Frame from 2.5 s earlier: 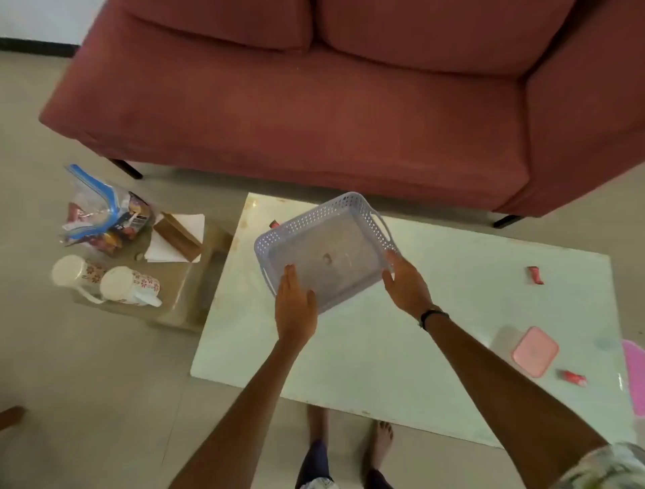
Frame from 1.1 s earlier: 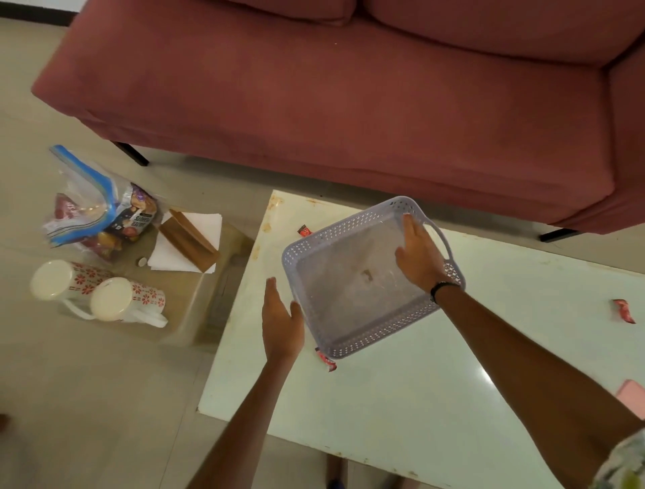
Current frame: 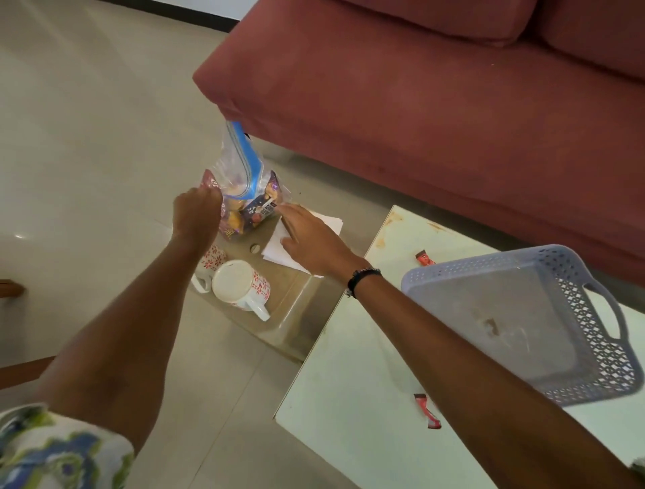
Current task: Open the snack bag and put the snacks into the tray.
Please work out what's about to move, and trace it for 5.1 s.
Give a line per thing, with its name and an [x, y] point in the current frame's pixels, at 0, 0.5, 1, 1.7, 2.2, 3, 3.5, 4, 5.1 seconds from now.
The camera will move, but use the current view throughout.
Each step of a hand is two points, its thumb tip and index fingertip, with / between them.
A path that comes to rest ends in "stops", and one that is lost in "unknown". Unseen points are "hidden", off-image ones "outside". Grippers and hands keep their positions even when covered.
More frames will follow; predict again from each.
clear zip bag with blue seal: [240, 187] [262, 83] outside hidden hidden hidden hidden hidden hidden
left hand: [201, 201]/[206, 193] outside/[197, 7] outside unknown
right hand: [286, 236]/[279, 206] [265, 128]/[263, 135] outside unknown

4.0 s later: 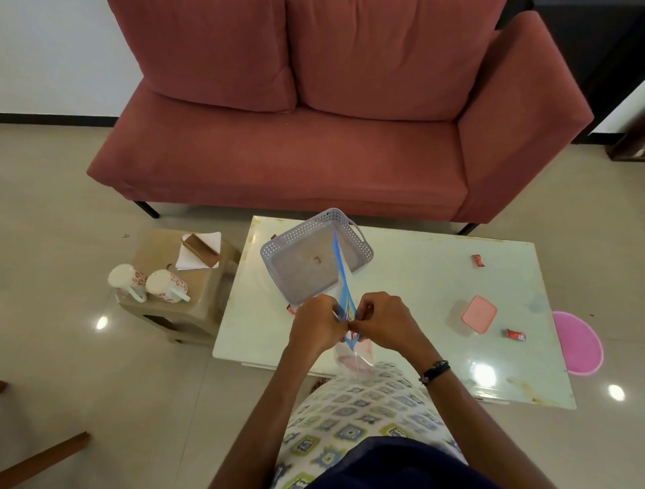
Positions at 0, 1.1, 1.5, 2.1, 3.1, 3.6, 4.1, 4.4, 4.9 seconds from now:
clear zip bag with blue seal: [350, 323] [354, 326] [358, 320] [362, 330] [362, 325] [369, 306] [340, 323] [346, 329] [329, 326]
red and yellow bhujia snack packet: hidden hidden [359, 349] [359, 349] [359, 349] [359, 349] [314, 359] [320, 361] [337, 314]
left hand: [349, 318]/[342, 313] [357, 285]/[347, 290] [345, 296]/[339, 308] [355, 282]/[352, 285] [348, 268]/[344, 268] [328, 268]/[330, 271] [304, 282]/[306, 275] [305, 286]/[306, 278] [292, 280]/[298, 287]
right hand: [351, 326]/[359, 323] [364, 307]/[371, 312] [378, 288]/[379, 287] [366, 284]/[371, 286] [382, 258]/[383, 262] [396, 253]/[396, 252] [349, 365]/[340, 361] [342, 354]/[339, 358] [351, 291]/[351, 291]

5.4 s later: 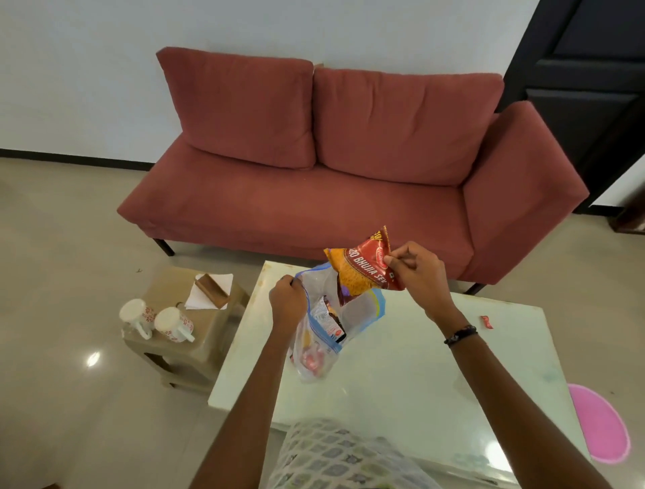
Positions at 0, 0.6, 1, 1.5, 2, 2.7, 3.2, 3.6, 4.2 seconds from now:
clear zip bag with blue seal: [331, 318] [313, 275] [304, 276] [314, 277] [318, 279] [311, 298] [307, 301] [305, 298] [313, 299]
red and yellow bhujia snack packet: [364, 266] [360, 227] [355, 258] [347, 265] [349, 274] stops
dark salted peanuts packet: [331, 321] [331, 321] [331, 321] [331, 321] [331, 321] [297, 312] [298, 299] [301, 288] [361, 248]
left hand: [293, 278]/[298, 295] [279, 258]/[287, 264] [276, 268]/[282, 273] [286, 270]/[291, 278] [290, 275]/[296, 281] [284, 291]/[291, 294] [280, 293]/[283, 300] [278, 296]/[282, 303] [284, 293]/[289, 301]
right hand: [387, 258]/[392, 263] [382, 228]/[383, 231] [371, 258]/[371, 261] [354, 268]/[354, 270] [358, 266]/[359, 264] [311, 308]/[311, 309] [308, 295]/[309, 290] [322, 294]/[317, 287] [376, 248]/[373, 244]

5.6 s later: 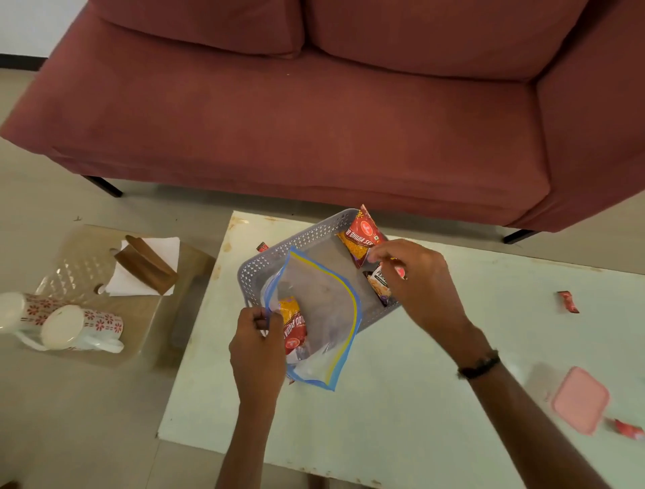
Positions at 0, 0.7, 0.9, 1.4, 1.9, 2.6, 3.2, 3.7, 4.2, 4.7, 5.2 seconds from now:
clear zip bag with blue seal: [314, 318] [293, 336] [290, 331] [293, 338] [294, 335] [275, 310] [284, 318] [285, 312] [286, 317] [288, 314] [290, 314]
red and yellow bhujia snack packet: [291, 326] [283, 319] [282, 314] [282, 316] [286, 319] [367, 251] [347, 260] [359, 268] [359, 279] [356, 273] [354, 270]
left hand: [274, 307]/[270, 313] [247, 330]/[246, 333] [243, 329]/[243, 336] [246, 332]/[245, 341] [246, 328]/[246, 335] [228, 320]/[226, 327] [239, 320]/[238, 330] [243, 312]/[243, 320] [245, 319]/[245, 327] [248, 311]/[247, 318] [252, 309]/[253, 318]
right hand: [390, 260]/[375, 257] [274, 351]/[284, 330] [269, 341]/[270, 339] [273, 347]/[280, 353] [310, 319]/[301, 316] [403, 227]/[393, 223] [367, 268]/[356, 261] [399, 307]/[385, 288] [369, 266]/[381, 266] [367, 257]/[368, 250] [358, 258]/[365, 246]

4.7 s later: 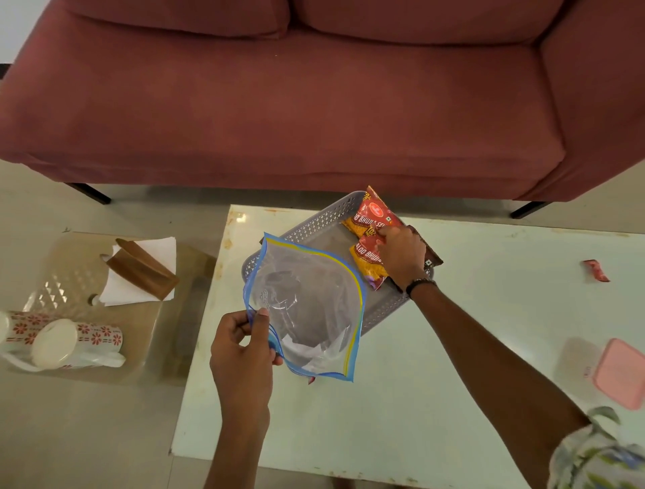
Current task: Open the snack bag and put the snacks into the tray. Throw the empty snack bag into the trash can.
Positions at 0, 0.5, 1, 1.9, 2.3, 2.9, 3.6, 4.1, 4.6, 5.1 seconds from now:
clear zip bag with blue seal: [305, 308] [308, 306] [332, 299] hidden hidden outside outside outside outside outside
left hand: [261, 307]/[261, 315] [265, 305]/[268, 314] [274, 296]/[275, 308] unknown
right hand: [381, 240]/[381, 233] [371, 242]/[378, 229] [400, 343]/[410, 293] unknown

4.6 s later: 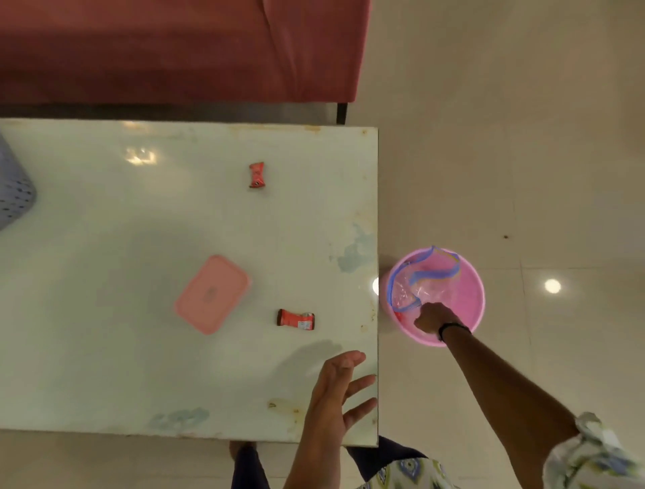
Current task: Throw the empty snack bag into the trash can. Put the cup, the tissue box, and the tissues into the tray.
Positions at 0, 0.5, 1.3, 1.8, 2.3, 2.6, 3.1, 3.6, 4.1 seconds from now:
clear zip bag with blue seal: [423, 282] [427, 297] hidden hidden hidden hidden hidden hidden hidden
left hand: [348, 358]/[362, 354] [248, 397]/[275, 383] unknown
right hand: [420, 317]/[424, 314] [434, 311]/[426, 318] outside outside outside outside outside outside outside

